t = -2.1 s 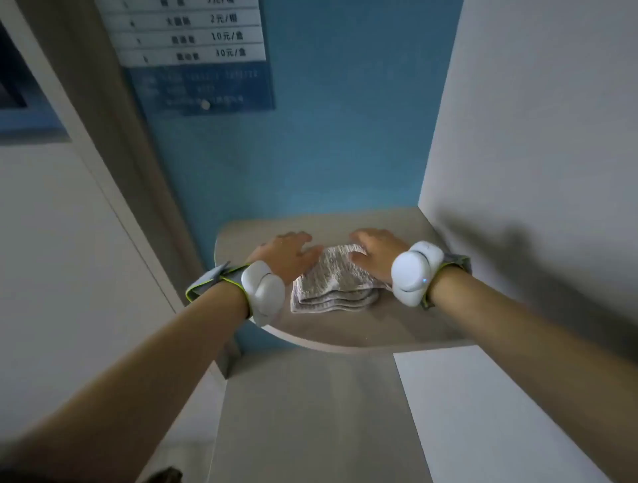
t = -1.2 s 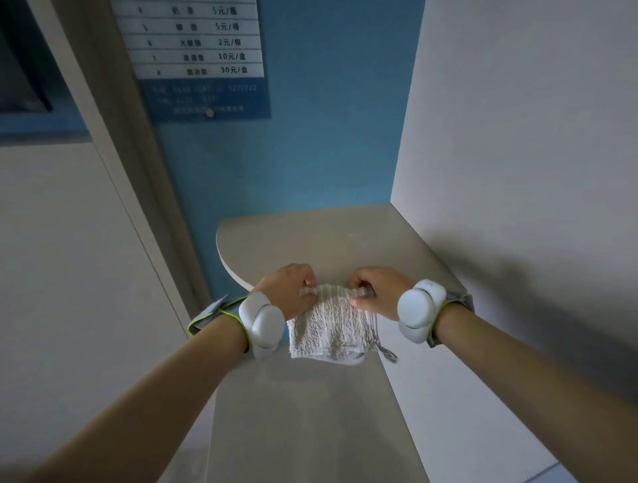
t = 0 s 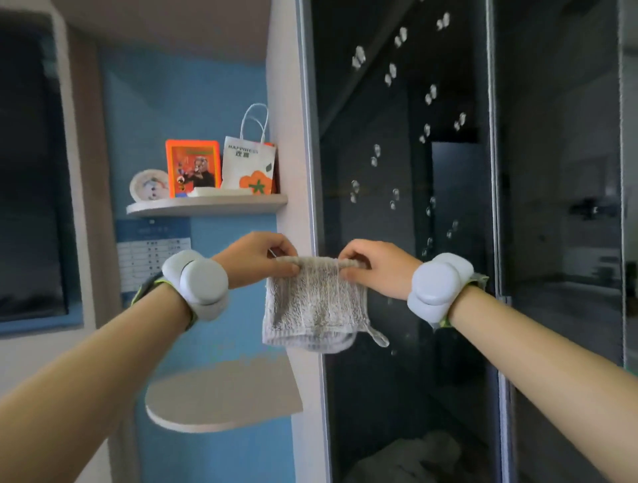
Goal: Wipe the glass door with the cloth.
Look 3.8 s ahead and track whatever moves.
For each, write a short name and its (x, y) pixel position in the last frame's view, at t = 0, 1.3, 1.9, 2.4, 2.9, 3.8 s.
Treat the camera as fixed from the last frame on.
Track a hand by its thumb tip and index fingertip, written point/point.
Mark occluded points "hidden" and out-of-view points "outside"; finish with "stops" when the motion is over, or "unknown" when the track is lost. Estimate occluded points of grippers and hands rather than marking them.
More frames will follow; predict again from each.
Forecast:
folded grey-beige cloth: (315, 302) outside outside (454, 5) (461, 37) (397, 26)
left hand: (301, 267)/(299, 264) outside outside outside (461, 28)/outside (397, 20)/outside
right hand: (336, 270)/(335, 263) outside outside (462, 6)/outside (467, 43)/(471, 15) (400, 27)/outside

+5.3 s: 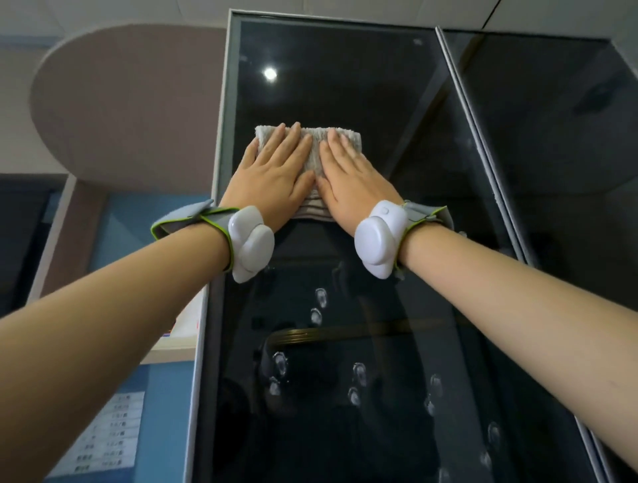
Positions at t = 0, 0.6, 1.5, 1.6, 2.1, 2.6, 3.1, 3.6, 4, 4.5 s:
folded grey-beige cloth: (309, 171) (436, 172) (424, 203) (405, 205) (298, 208) (272, 232) (300, 254) (406, 247) (464, 242) (417, 216)
left hand: (309, 168)/(307, 130) (441, 168)/(434, 132) (425, 203)/(422, 162) (405, 206)/(402, 163) (298, 211)/(294, 164) (273, 235)/(267, 185) (304, 256)/(296, 205) (410, 247)/(401, 200) (471, 243)/(460, 198) (423, 216)/(416, 172)
right hand: (320, 175)/(326, 135) (448, 176)/(450, 141) (428, 212)/(434, 172) (408, 215)/(414, 173) (303, 215)/(311, 169) (279, 240)/(283, 191) (310, 261)/(314, 209) (419, 255)/(420, 207) (476, 252)/(475, 206) (426, 221)/(427, 179)

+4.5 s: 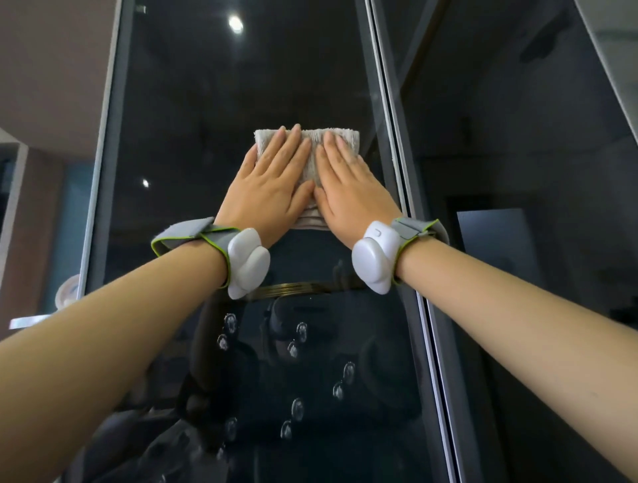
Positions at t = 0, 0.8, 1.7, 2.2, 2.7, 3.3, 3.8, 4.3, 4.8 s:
folded grey-beige cloth: (308, 177) (347, 131) (349, 151) (272, 147) (192, 105) (262, 152) (153, 200) (167, 247) (278, 238)
left hand: (309, 177)/(305, 132) (346, 129)/(343, 88) (346, 147)/(345, 106) (266, 145)/(263, 99) (189, 101)/(182, 61) (254, 150)/(252, 108) (148, 202)/(140, 154) (169, 248)/(160, 195) (279, 237)/(273, 185)
right hand: (316, 182)/(320, 139) (355, 134)/(359, 97) (354, 156)/(361, 116) (273, 153)/(281, 110) (201, 105)/(202, 67) (264, 156)/(274, 115) (159, 207)/(165, 159) (176, 253)/(182, 200) (287, 245)/(293, 195)

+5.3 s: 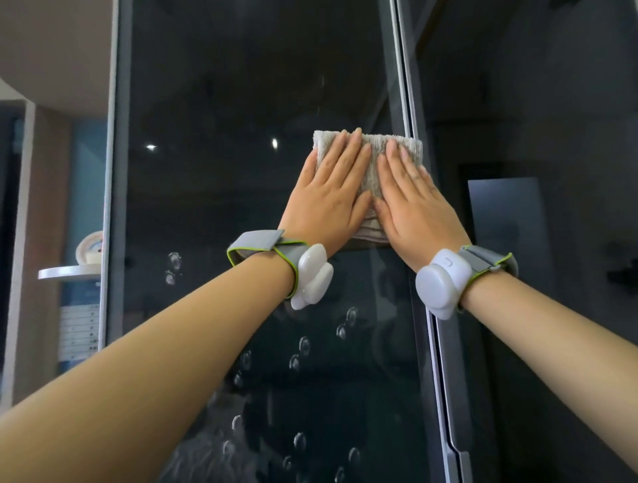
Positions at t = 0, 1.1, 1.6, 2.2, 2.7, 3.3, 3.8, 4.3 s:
folded grey-beige cloth: (368, 186) (292, 235) (254, 182) (302, 108) (278, 187) (171, 220) (179, 265) (266, 255)
left hand: (368, 187)/(365, 139) (287, 243)/(285, 191) (256, 186)/(248, 133) (303, 110)/(298, 61) (274, 193)/(273, 141) (173, 230)/(159, 174) (180, 277)/(171, 220) (268, 265)/(261, 210)
right hand: (376, 195)/(383, 148) (296, 246)/(311, 205) (264, 187)/(269, 138) (312, 112)/(319, 68) (280, 195)/(291, 148) (179, 229)/(182, 176) (192, 275)/(205, 226) (280, 265)/(288, 216)

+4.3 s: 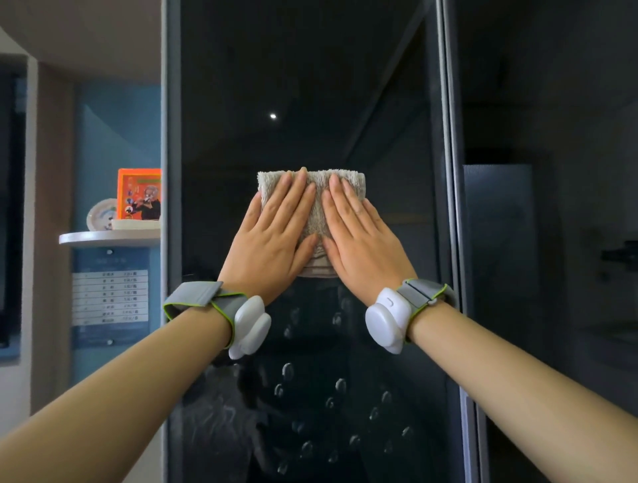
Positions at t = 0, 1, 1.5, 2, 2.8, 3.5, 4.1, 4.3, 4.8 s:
folded grey-beige cloth: (312, 223) (402, 264) (305, 258) (238, 243) (386, 224) (262, 246) (257, 300) (299, 293) (406, 287)
left hand: (317, 232)/(309, 181) (400, 273)/(395, 228) (303, 270)/(298, 219) (244, 256)/(232, 202) (382, 234)/(381, 185) (263, 257)/(256, 203) (265, 310)/(254, 255) (302, 303)/(295, 250) (402, 298)/(397, 251)
right hand: (325, 233)/(330, 188) (408, 277)/(414, 235) (313, 272)/(321, 227) (253, 252)/(251, 203) (388, 236)/(399, 192) (274, 257)/(280, 211) (277, 315)/(277, 265) (317, 308)/(319, 261) (416, 302)/(422, 260)

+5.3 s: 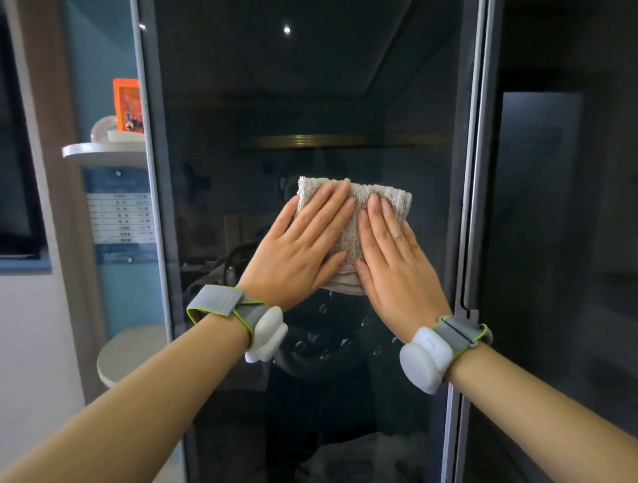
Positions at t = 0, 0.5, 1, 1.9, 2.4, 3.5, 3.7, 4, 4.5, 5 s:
folded grey-beige cloth: (352, 236) (225, 240) (231, 289) (394, 285) (406, 313) (226, 324) (232, 350) (238, 361) (334, 352) (408, 340)
left hand: (342, 246)/(342, 195) (224, 250)/(213, 196) (231, 298)/(222, 248) (384, 294)/(387, 248) (394, 322)/(400, 280) (226, 335)/(217, 286) (231, 362)/(222, 315) (238, 372)/(230, 324) (328, 362)/(330, 318) (400, 349)/(407, 307)
right hand: (360, 252)/(370, 207) (239, 254)/(241, 207) (248, 304)/(248, 257) (408, 303)/(412, 258) (416, 333)/(422, 290) (256, 336)/(246, 295) (260, 367)/(249, 324) (271, 376)/(257, 335) (361, 369)/(351, 327) (435, 361)/(431, 317)

